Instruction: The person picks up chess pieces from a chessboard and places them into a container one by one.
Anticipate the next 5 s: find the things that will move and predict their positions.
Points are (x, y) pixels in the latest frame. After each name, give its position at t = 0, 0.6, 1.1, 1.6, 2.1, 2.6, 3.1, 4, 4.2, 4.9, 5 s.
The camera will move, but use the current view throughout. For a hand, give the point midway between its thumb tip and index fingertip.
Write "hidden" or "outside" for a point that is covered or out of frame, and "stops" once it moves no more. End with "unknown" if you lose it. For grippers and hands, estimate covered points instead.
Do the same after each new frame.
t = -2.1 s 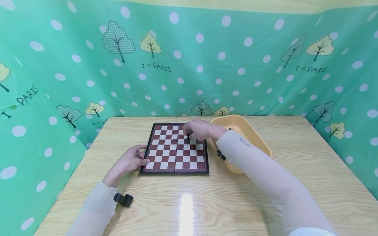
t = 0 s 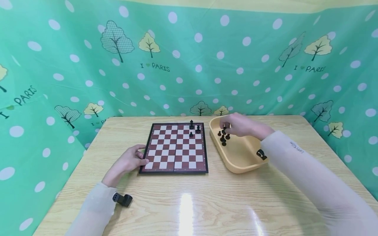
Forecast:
small black chess pawn: (224, 130) (232, 129) (233, 133) stops
right hand: (222, 130) (231, 129) (233, 132) (234, 133) (235, 134) (236, 132) (232, 131) (222, 129) (219, 128) (205, 129) (201, 129)

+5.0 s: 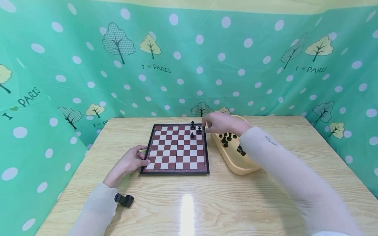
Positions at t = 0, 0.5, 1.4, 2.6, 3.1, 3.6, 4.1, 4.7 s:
small black chess pawn: (193, 136) (193, 136) (192, 136) (191, 135) (191, 134) (209, 132) (225, 139) (236, 141)
right hand: (202, 130) (193, 130) (188, 135) (187, 136) (188, 134) (207, 133) (226, 137) (234, 142)

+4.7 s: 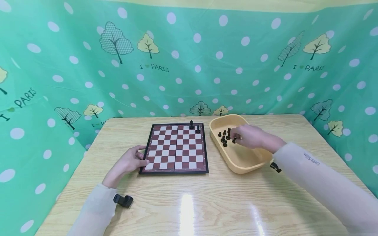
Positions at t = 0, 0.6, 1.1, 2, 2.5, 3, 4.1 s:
small black chess pawn: (234, 140) (237, 147) stops
right hand: (233, 141) (236, 149) (236, 151) (238, 150) (236, 143) (225, 137) (198, 127)

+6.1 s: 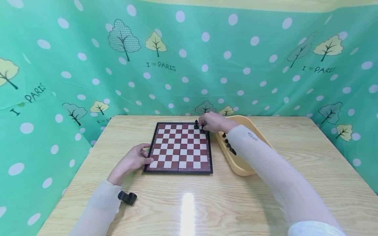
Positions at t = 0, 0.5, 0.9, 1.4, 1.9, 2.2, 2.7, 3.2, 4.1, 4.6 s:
tall black chess piece: (203, 129) (203, 128) (207, 126) (216, 129) (229, 131) (236, 133) (239, 138) (240, 142) stops
right hand: (200, 128) (200, 126) (204, 125) (214, 128) (227, 131) (234, 133) (238, 137) (239, 142) stops

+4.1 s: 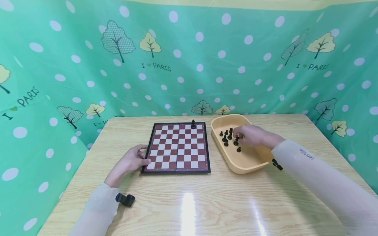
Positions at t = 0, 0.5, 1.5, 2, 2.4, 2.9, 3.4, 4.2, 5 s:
right hand: (236, 140) (236, 140) (234, 135) (226, 131) (215, 126) (204, 124) (198, 122) (191, 122) (189, 123)

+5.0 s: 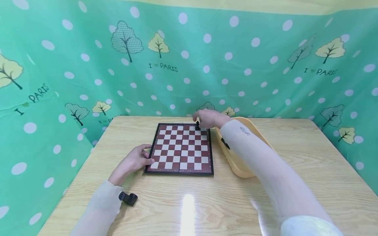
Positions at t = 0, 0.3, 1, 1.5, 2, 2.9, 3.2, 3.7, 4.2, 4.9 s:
black chess bishop: (198, 126) (198, 126) (198, 126) (198, 126) (197, 126) (205, 128) (212, 128) (224, 129) (233, 134) (244, 137)
right hand: (194, 124) (194, 125) (195, 126) (195, 127) (195, 126) (201, 129) (210, 128) (222, 130) (232, 134) (243, 137)

